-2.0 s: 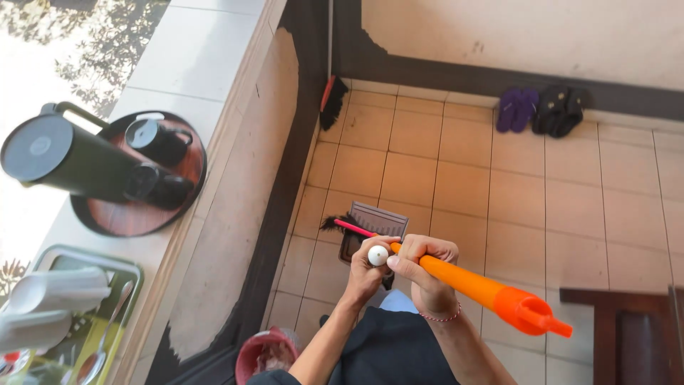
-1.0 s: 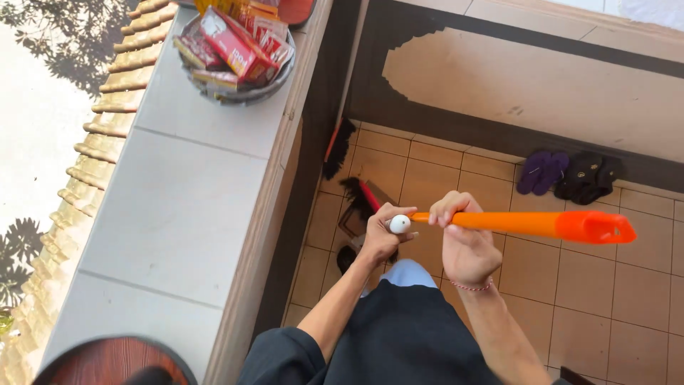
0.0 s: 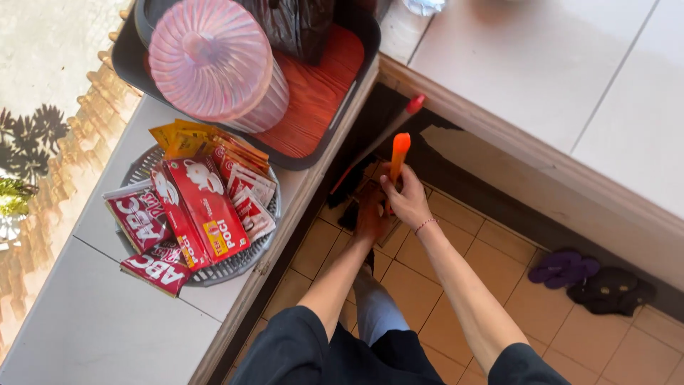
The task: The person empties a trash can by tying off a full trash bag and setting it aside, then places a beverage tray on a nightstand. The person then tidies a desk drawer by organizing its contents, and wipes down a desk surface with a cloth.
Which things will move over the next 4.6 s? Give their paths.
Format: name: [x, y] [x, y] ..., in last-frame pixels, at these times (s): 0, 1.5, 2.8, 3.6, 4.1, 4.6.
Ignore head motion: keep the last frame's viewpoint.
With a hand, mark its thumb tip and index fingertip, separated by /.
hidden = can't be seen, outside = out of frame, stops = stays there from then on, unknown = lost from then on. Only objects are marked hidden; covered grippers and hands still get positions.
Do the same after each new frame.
orange-handled broom: [393, 176] [348, 126] hidden hidden hidden hidden
long-handled dustpan: [374, 209] [346, 212] hidden hidden hidden hidden
left hand: [387, 204]/[388, 191] [318, 308]/[311, 300] outside outside outside outside
right hand: [383, 177]/[386, 167] [319, 245]/[310, 241] outside outside outside outside

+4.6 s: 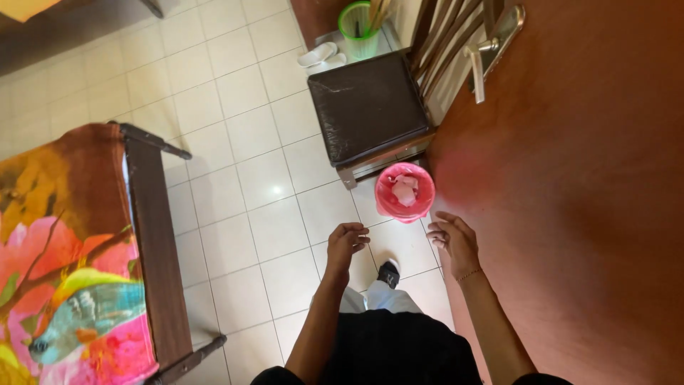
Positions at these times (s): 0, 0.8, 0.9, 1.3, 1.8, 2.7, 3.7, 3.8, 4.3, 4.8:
red trash bag with paper waste: [405, 191] [405, 191] [405, 191] [405, 191] [450, 192] [436, 189] [441, 217] [442, 215] [433, 197] [431, 196]
left hand: [354, 234]/[361, 227] [381, 147]/[387, 148] [389, 146]/[393, 147] [418, 157]/[419, 160] [432, 152]/[429, 158] [421, 133]/[425, 141] [433, 141]/[431, 139] [434, 140]/[431, 138] [428, 136]/[427, 134] [423, 133]/[422, 128]
right hand: [442, 223]/[436, 216] [421, 163]/[421, 162] [421, 161]/[422, 160] [442, 169]/[447, 170] [455, 167]/[453, 171] [462, 177]/[458, 180] [476, 189]/[477, 192] [479, 188]/[480, 192] [463, 178]/[467, 181] [471, 191]/[477, 188]

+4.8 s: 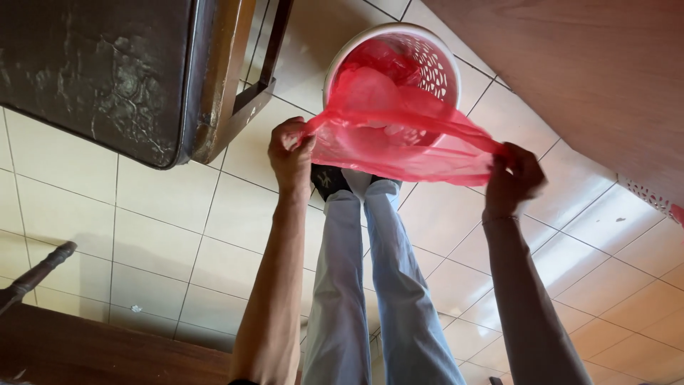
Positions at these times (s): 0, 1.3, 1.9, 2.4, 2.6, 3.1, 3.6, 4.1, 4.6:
red trash bag with paper waste: [398, 130] [392, 174] [425, 192] [411, 204] [420, 192] [412, 189] [408, 176] [388, 154] [446, 151]
left hand: [314, 133]/[302, 125] [373, 168]/[373, 166] [403, 201]/[402, 212] [397, 213]/[397, 215] [399, 211]/[386, 212] [416, 218]/[404, 222] [399, 199]/[391, 201] [319, 166]/[316, 177] [383, 190]/[379, 193]
right hand: [495, 155]/[503, 143] [414, 240]/[398, 227] [431, 198]/[424, 192] [431, 206]/[426, 190] [424, 209]/[428, 209] [428, 206]/[424, 198] [414, 207]/[415, 213] [478, 191]/[469, 181] [453, 184]/[466, 189]

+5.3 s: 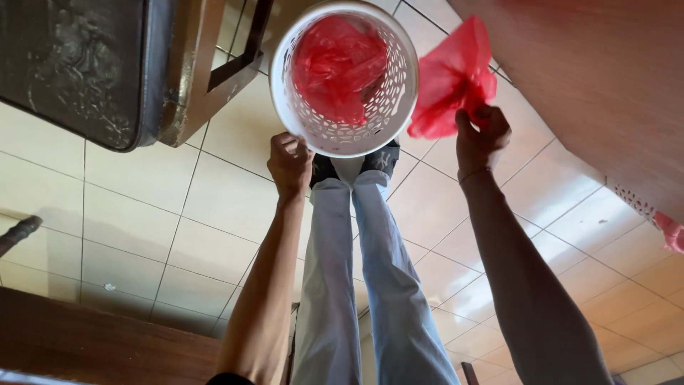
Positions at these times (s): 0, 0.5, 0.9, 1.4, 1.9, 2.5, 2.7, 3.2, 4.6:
red trash bag with paper waste: [453, 81] [431, 8] stops
empty red trash bag: [338, 66] [338, 66] [348, 49] [337, 52] [319, 84] [340, 76] [354, 100] [322, 56] [332, 72]
left hand: [303, 137]/[296, 137] [379, 131]/[366, 116] [378, 121]/[370, 116] [361, 112]/[350, 99] [318, 112]/[311, 113] [303, 47]/[308, 57] [317, 67]/[313, 81] [303, 91]/[310, 116] [323, 138]/[314, 116]
right hand: [459, 114]/[473, 116] [438, 111]/[443, 90] [432, 112]/[432, 103] [427, 114]/[425, 103] [401, 98]/[420, 89] [419, 23]/[430, 28] [432, 47]/[440, 53] [446, 66]/[447, 80] [394, 132]/[403, 107]

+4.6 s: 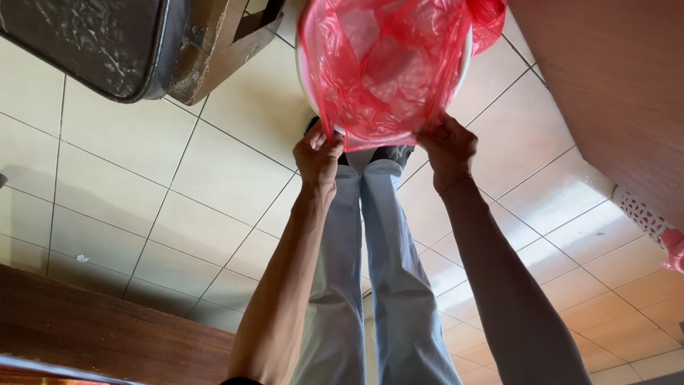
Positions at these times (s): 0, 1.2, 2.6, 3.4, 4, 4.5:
empty red trash bag: [385, 66] [387, 48] [398, 34] [408, 38] [399, 43] [393, 27]
left hand: [341, 136]/[332, 113] [340, 115]/[342, 110] [311, 78]/[310, 62] [300, 29]/[312, 40] [293, 31]/[294, 32] [354, 98]/[335, 102]
right hand: [417, 135]/[428, 109] [431, 102]/[438, 98] [465, 79]/[469, 73] [480, 65]/[480, 62] [481, 50]/[478, 51] [442, 82]/[445, 77]

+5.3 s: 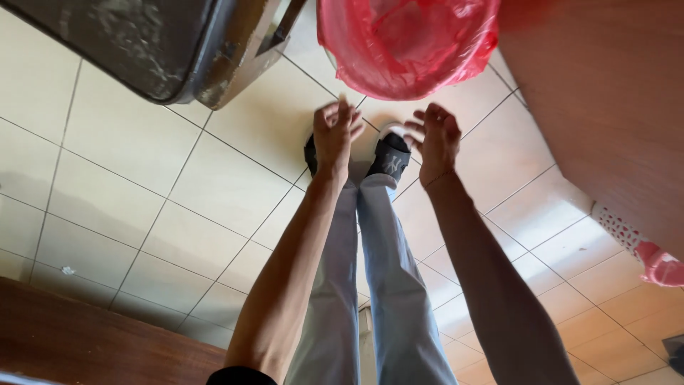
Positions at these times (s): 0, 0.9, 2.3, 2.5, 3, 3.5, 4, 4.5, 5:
left hand: [345, 101]/[343, 105] outside outside outside outside outside outside outside outside
right hand: [432, 107]/[429, 107] outside outside outside outside outside outside outside outside

